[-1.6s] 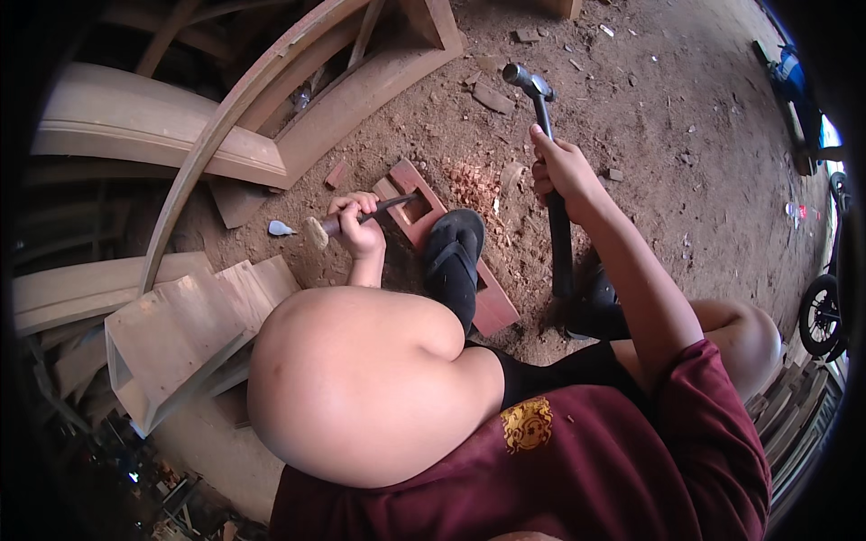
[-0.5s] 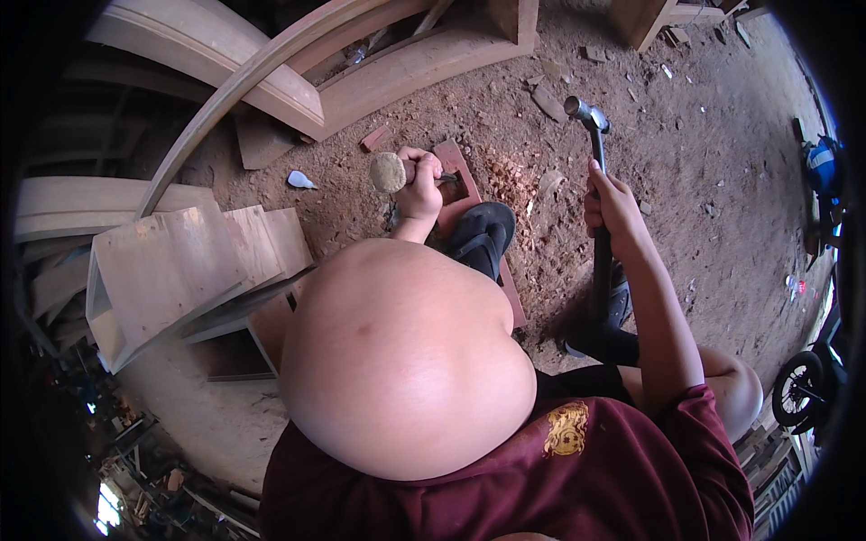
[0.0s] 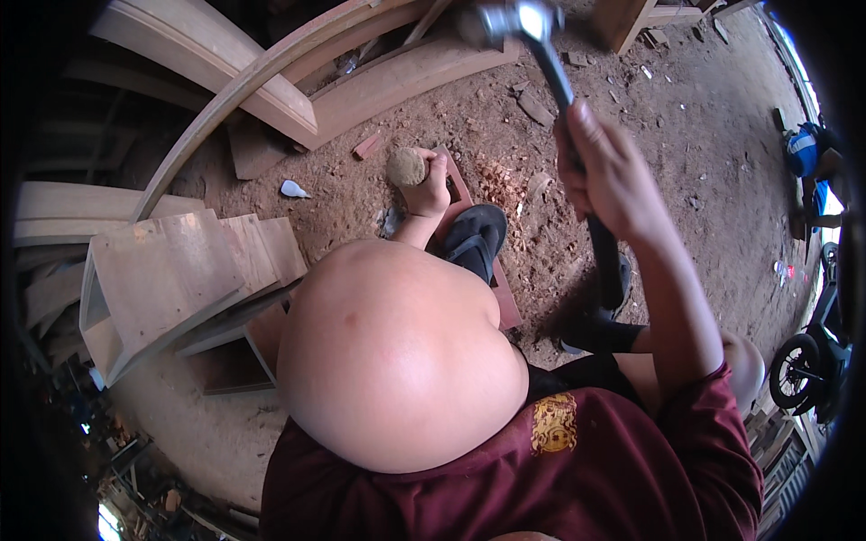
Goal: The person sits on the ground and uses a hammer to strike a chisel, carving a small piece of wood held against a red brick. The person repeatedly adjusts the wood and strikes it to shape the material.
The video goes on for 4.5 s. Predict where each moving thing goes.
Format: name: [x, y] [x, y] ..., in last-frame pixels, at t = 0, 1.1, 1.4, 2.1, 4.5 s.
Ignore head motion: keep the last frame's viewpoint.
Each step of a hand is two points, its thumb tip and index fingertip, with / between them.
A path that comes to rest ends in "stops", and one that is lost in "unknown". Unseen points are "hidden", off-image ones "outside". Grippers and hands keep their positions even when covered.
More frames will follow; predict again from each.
ball-peen hammer with black handle: [566, 101] [559, 201] [586, 161] [460, 152] [546, 209]
chisel with mushroomed wooden handle: [413, 169] [376, 182] [401, 174] [424, 165] [422, 161]
left hand: [439, 156]/[438, 160] [386, 164]/[384, 168] [418, 156]/[415, 163] [450, 153]/[445, 159] [444, 152]/[437, 156]
right hand: [572, 100]/[565, 154] [558, 199]/[562, 231] [588, 160]/[590, 199] [451, 160]/[480, 184] [544, 210]/[553, 243]

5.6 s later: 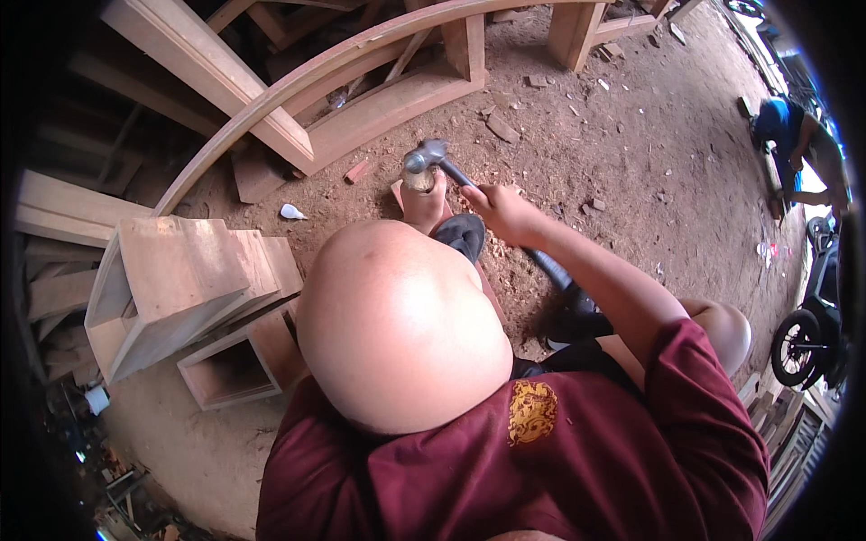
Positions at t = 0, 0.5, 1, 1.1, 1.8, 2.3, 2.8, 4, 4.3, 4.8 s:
ball-peen hammer with black handle: [468, 187] [479, 198] [546, 171] [545, 166] [539, 150] [572, 42] [624, 42] [575, 270] [576, 258] [573, 261]
chisel with mushroomed wooden handle: [419, 180] [428, 182] [391, 198] [390, 197] [394, 205] [418, 187] [441, 184] [396, 205] [389, 200] [371, 202]
left hand: [440, 171]/[436, 177] [442, 174]/[437, 181] [408, 181]/[404, 191] [408, 180]/[404, 190] [412, 189]/[408, 197] [439, 179]/[434, 184] [457, 179]/[453, 185] [421, 190]/[418, 195] [413, 179]/[410, 186] [393, 182]/[393, 187]
right hand: [456, 183]/[480, 207] [469, 199]/[489, 216] [546, 171]/[546, 200] [546, 166]/[547, 196] [542, 150]/[549, 187] [580, 30]/[549, 80] [616, 25]/[579, 90] [571, 273]/[576, 276] [571, 265]/[576, 268] [570, 267]/[573, 270]

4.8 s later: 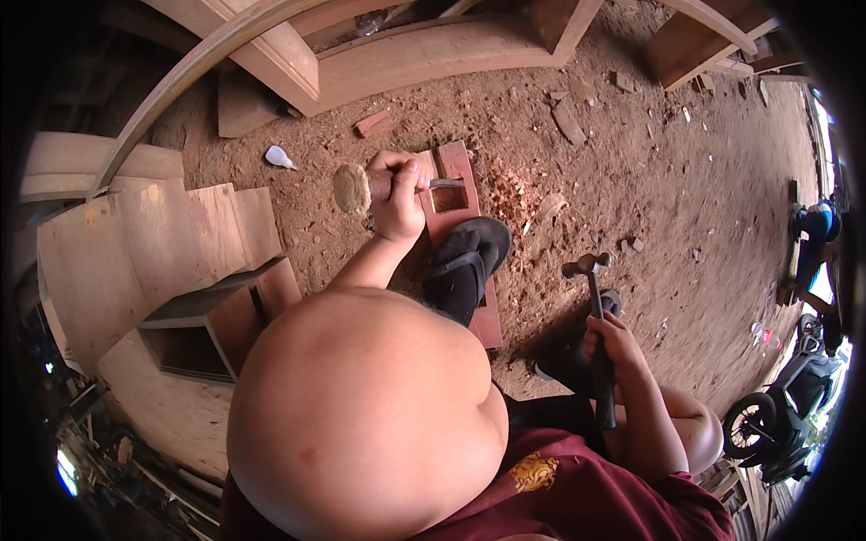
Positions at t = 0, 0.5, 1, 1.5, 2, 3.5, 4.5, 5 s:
ball-peen hammer with black handle: [597, 311] [603, 311] [602, 311] [593, 308] [597, 307] [611, 289] [744, 269] [597, 291]
chisel with mushroomed wooden handle: [383, 187] [397, 187] [405, 176] [429, 160] [415, 159] [452, 142] [489, 177] [446, 172]
left hand: [419, 166]/[417, 172] [421, 166]/[419, 169] [435, 158]/[429, 167] [451, 173]/[450, 160] [431, 174]/[440, 160] [475, 156]/[467, 168] [511, 191]/[500, 177] [477, 180]/[467, 185]
right hand: [591, 317]/[592, 320] [597, 317]/[596, 320] [595, 317]/[596, 320] [588, 314]/[589, 318] [589, 314]/[592, 316] [611, 296]/[601, 305] [728, 291]/[680, 301] [593, 299]/[586, 319]

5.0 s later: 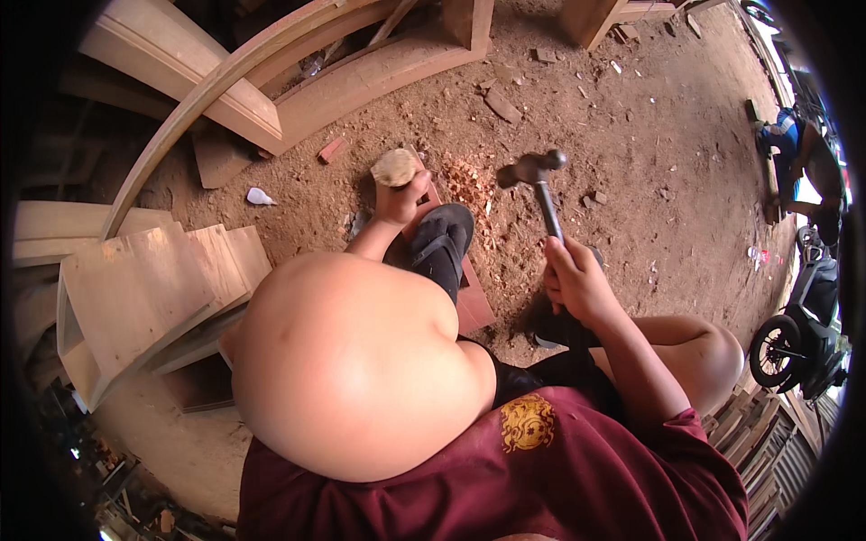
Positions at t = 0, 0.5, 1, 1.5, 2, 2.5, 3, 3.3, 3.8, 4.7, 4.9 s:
ball-peen hammer with black handle: [555, 235] [550, 210] [507, 198] [530, 230] [547, 235] [782, 151] [813, 194] [534, 232] [543, 222] [574, 135] [780, 169]
chisel with mushroomed wooden handle: [399, 172] [401, 166] [435, 167] [430, 169] [366, 175] [411, 163] [432, 165] [422, 170] [378, 176] [418, 167] [425, 166]
left hand: [426, 172]/[420, 179] [423, 169]/[418, 171] [452, 172]/[445, 166] [449, 175]/[442, 172] [386, 168]/[385, 180] [434, 164]/[428, 161] [448, 172]/[446, 165] [440, 167]/[435, 167] [400, 174]/[399, 181] [439, 176]/[437, 168] [441, 176]/[438, 169]
right hand: [553, 243]/[553, 264] [550, 215]/[552, 241] [503, 193]/[519, 209] [521, 238]/[530, 257] [546, 240]/[546, 261] [771, 118]/[710, 118] [736, 100]/[664, 162] [528, 238]/[529, 260] [543, 225]/[542, 251] [568, 151]/[564, 196] [637, 142]/[594, 183]

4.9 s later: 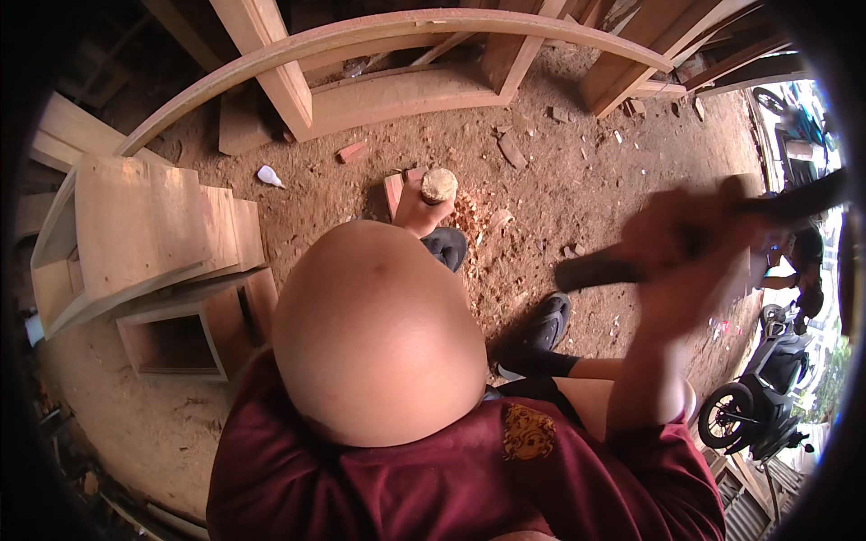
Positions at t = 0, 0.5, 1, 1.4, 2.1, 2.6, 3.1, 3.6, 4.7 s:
ball-peen hammer with black handle: [731, 223] [554, 254] [533, 253] [733, 214] [518, 238] [526, 246] [679, 137] [749, 238] [571, 225]
chisel with mushroomed wooden handle: [438, 188] [388, 187] [395, 190] [425, 187] [414, 197] [376, 186] [410, 197] [430, 194] [399, 198]
left hand: [450, 200]/[448, 193] [411, 188]/[408, 194] [419, 197]/[414, 195] [444, 195]/[439, 190] [438, 197]/[435, 197] [397, 187]/[390, 193] [419, 205]/[413, 205] [445, 202]/[440, 197] [421, 199]/[416, 206]
right hand: [635, 196]/[597, 221] [549, 258]/[545, 277] [533, 254]/[528, 278] [711, 175]/[659, 186] [513, 244]/[508, 264] [520, 244]/[511, 264] [622, 196]/[615, 201] [734, 199]/[674, 207] [577, 224]/[564, 254]

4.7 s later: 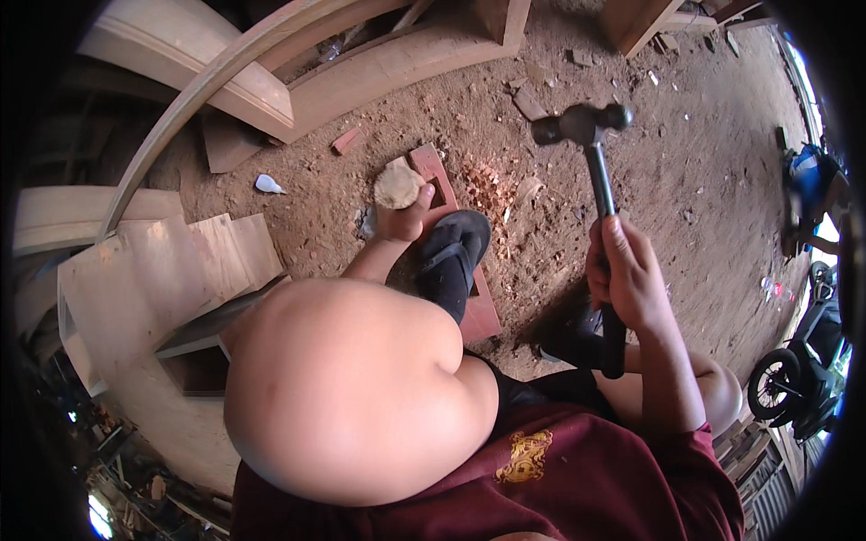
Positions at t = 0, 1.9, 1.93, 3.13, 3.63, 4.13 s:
ball-peen hammer with black handle: [606, 211] [738, 216] [779, 233] [572, 238] [599, 256] [534, 247]
chisel with mushroomed wooden handle: [402, 188] [420, 188] [420, 186] [409, 186] [427, 185] [418, 170]
left hand: [427, 184]/[424, 192] [427, 180]/[428, 200] [428, 180]/[429, 199] [393, 167]/[412, 185] [418, 165]/[429, 192] [395, 149]/[429, 178]
right hand: [613, 211]/[599, 249] [735, 238]/[667, 253] [777, 261]/[696, 265] [571, 245]/[561, 275] [601, 254]/[578, 277] [551, 256]/[549, 285]

